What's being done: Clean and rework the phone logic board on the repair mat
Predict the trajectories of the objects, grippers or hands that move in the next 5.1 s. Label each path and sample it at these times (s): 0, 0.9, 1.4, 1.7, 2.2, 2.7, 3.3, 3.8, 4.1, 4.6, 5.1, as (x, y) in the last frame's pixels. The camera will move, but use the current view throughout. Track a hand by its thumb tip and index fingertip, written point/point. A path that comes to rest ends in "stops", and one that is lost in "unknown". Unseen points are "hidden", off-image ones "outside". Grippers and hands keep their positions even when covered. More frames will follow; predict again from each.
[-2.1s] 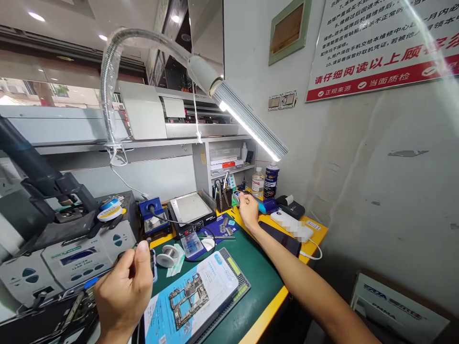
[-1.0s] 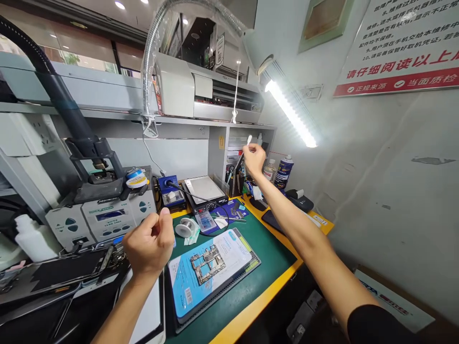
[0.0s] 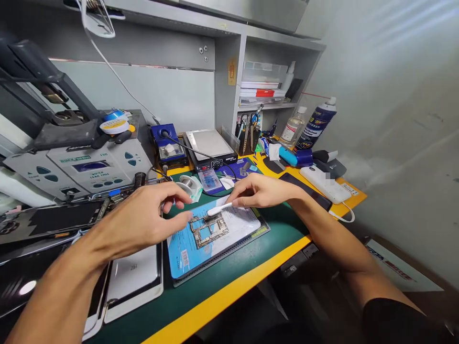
white and gray toothbrush: (229, 204) (225, 211) (223, 211) (223, 211) (225, 210) (226, 211) (225, 211) (228, 212) (229, 212) (232, 210) (225, 209)
left hand: (189, 218)/(185, 208) (203, 243)/(191, 216) (206, 239)/(197, 215) (206, 240)/(199, 215) (207, 240)/(199, 217) (204, 238)/(200, 221) (201, 237)/(197, 220) (200, 235)/(199, 218) (202, 235)/(200, 221) (203, 238)/(201, 222) (202, 240)/(200, 222)

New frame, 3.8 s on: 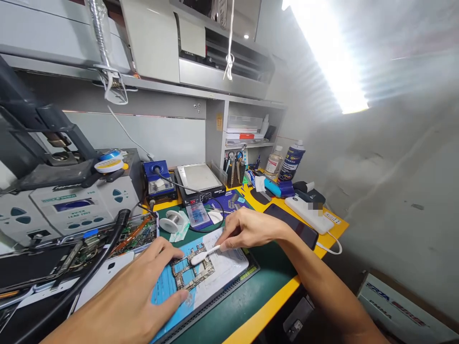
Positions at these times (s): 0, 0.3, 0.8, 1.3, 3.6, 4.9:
white and gray toothbrush: (214, 249) (214, 249) (218, 247) (210, 246) (220, 231) (211, 242)
right hand: (220, 252)/(213, 248) (224, 249)/(214, 249) (225, 248)/(217, 249) (216, 246)/(215, 247) (233, 232)/(231, 230) (219, 243)/(224, 240)

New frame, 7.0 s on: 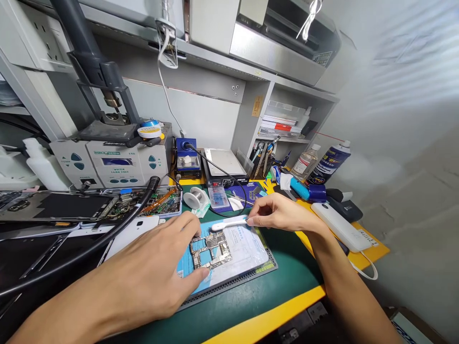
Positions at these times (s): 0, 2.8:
white and gray toothbrush: (237, 222) (246, 196)
left hand: (204, 264)/(195, 250) (200, 256)/(196, 238)
right hand: (245, 229)/(252, 226) (278, 198)/(272, 193)

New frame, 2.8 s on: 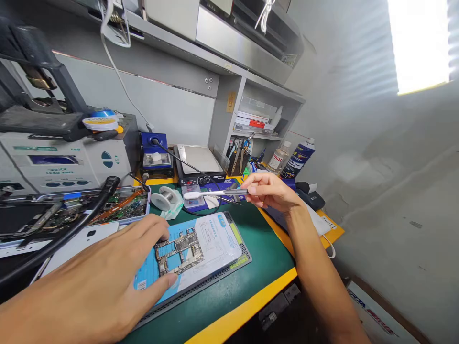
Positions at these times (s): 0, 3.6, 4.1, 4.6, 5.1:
white and gray toothbrush: (219, 193) (207, 211) (206, 213) (212, 208) (217, 205)
right hand: (250, 193)/(244, 189) (220, 194)/(224, 201) (222, 193)/(228, 201) (224, 191)/(230, 197) (228, 188)/(232, 195)

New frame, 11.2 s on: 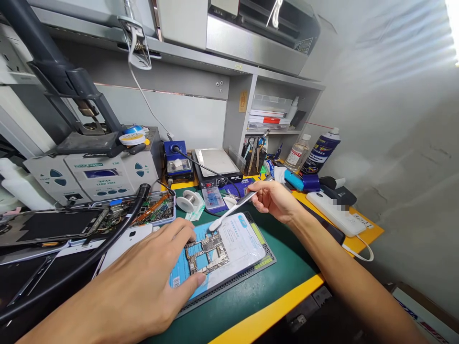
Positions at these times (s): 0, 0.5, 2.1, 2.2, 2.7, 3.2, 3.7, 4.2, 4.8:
white and gray toothbrush: (239, 204) (231, 208) (237, 202) (233, 204) (230, 205) (235, 203) (239, 202) (242, 202) (233, 207)
right hand: (248, 188)/(251, 191) (242, 190)/(247, 194) (250, 184)/(251, 191) (246, 186)/(248, 192) (236, 184)/(244, 196) (240, 182)/(245, 193) (248, 186)/(252, 193) (251, 185)/(256, 192) (242, 190)/(247, 195)

